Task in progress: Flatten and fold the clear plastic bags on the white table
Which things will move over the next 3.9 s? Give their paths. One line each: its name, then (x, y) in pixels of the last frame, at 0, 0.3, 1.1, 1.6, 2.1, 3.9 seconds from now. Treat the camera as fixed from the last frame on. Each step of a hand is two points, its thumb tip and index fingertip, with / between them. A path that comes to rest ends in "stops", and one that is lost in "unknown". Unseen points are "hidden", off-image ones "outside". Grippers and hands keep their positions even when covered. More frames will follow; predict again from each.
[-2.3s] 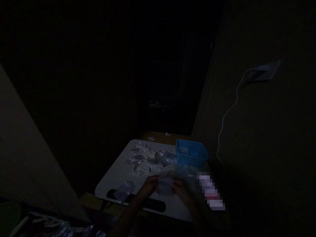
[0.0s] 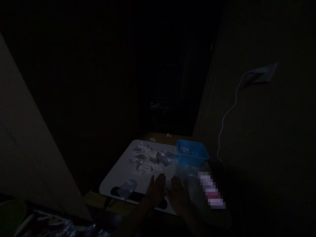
left hand: (164, 190)/(166, 177) (164, 191)/(166, 177) (165, 187)/(166, 175) (161, 180)/(160, 182) (158, 177)/(159, 181) (158, 175)/(161, 185)
right hand: (167, 188)/(169, 180) (165, 191)/(164, 182) (171, 185)/(170, 184) (166, 180)/(166, 180) (165, 179)/(166, 183) unknown

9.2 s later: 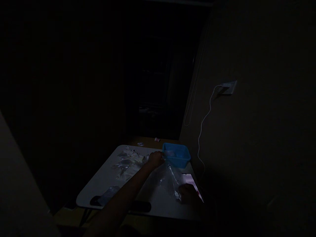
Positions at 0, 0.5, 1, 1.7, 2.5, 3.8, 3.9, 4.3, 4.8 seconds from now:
large clear plastic bag: (167, 180) (166, 193) (163, 189) (163, 191) (164, 192) (164, 195) (164, 194) (165, 195) (167, 194)
left hand: (163, 161)/(164, 158) (156, 198)/(157, 193) (155, 201)/(158, 191) (160, 194)/(163, 183) (162, 192)/(164, 185) (165, 196)/(166, 190) (166, 196)/(166, 190) (167, 198)/(168, 191) (157, 185)/(161, 183)

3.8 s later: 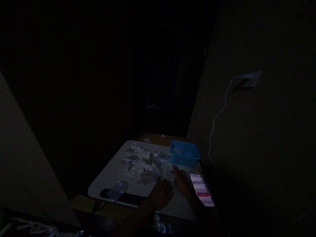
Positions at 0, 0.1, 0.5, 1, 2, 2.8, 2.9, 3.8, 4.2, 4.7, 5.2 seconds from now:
large clear plastic bag: (172, 193) (171, 192) (172, 194) (175, 192) (175, 194) (175, 191) (175, 190) (177, 189) (174, 189) stops
left hand: (173, 194)/(174, 188) (173, 195)/(174, 188) (175, 197)/(176, 190) (164, 183)/(169, 181) (162, 203)/(168, 195) (162, 182)/(163, 189) (161, 182)/(162, 189) (171, 192)/(173, 182) (171, 197)/(167, 182) (172, 199)/(167, 182) (173, 201)/(168, 183)
right hand: (178, 179)/(172, 166) (176, 177)/(170, 165) (174, 170)/(173, 167) (191, 195)/(183, 187) (189, 200)/(183, 196) (186, 190)/(184, 193) (186, 190)/(184, 193) (185, 188)/(183, 185) (183, 190)/(180, 182) (179, 201)/(182, 190) (173, 192)/(174, 181)

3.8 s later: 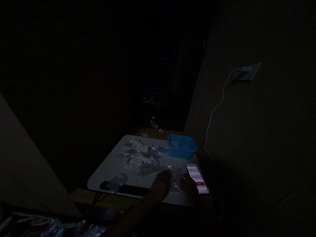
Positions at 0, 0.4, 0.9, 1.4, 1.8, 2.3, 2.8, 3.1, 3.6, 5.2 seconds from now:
large clear plastic bag: (174, 180) (171, 180) (171, 180) (169, 181) (172, 180) (171, 180) (172, 182) (168, 182) (170, 188) (166, 180)
left hand: (168, 183)/(171, 174) (169, 188)/(165, 174) (170, 189)/(165, 174) (171, 190)/(166, 175) (169, 181)/(170, 172) (170, 185)/(167, 172) (163, 187)/(168, 178) (165, 201)/(167, 189) (163, 204)/(168, 194) (151, 166)/(153, 167)
right hand: (182, 179)/(180, 176) (180, 181)/(177, 174) (177, 191)/(179, 181) (170, 182)/(171, 172) (173, 182)/(175, 173) (173, 183)/(175, 173) (181, 191)/(178, 179) (173, 207)/(166, 191) (177, 210)/(169, 203) (176, 169)/(175, 167)

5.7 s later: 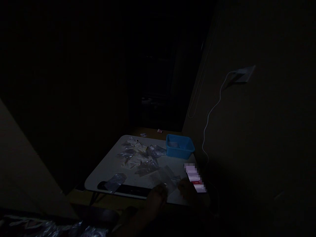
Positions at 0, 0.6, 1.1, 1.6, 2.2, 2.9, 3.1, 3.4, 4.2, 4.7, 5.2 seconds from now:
large clear plastic bag: (167, 180) (166, 183) (162, 186) (165, 185) (164, 189) (167, 190) (166, 189) (163, 186) stops
left hand: (164, 196)/(168, 194) (158, 201)/(162, 193) (149, 193)/(153, 187) (163, 206)/(168, 195) (158, 203)/(164, 199) (159, 200)/(167, 193) (158, 198)/(165, 193) (153, 193)/(158, 190) (152, 184)/(155, 178) (161, 194)/(161, 180) (160, 195)/(161, 181)
right hand: (177, 185)/(179, 189) (175, 177)/(172, 175) (178, 191)/(171, 188) (180, 189)/(175, 184) (179, 203)/(174, 188) (180, 199)/(175, 196) (179, 198)/(173, 194) (175, 193)/(170, 192) (174, 185)/(171, 177) (177, 181)/(174, 174) (158, 194)/(157, 184)

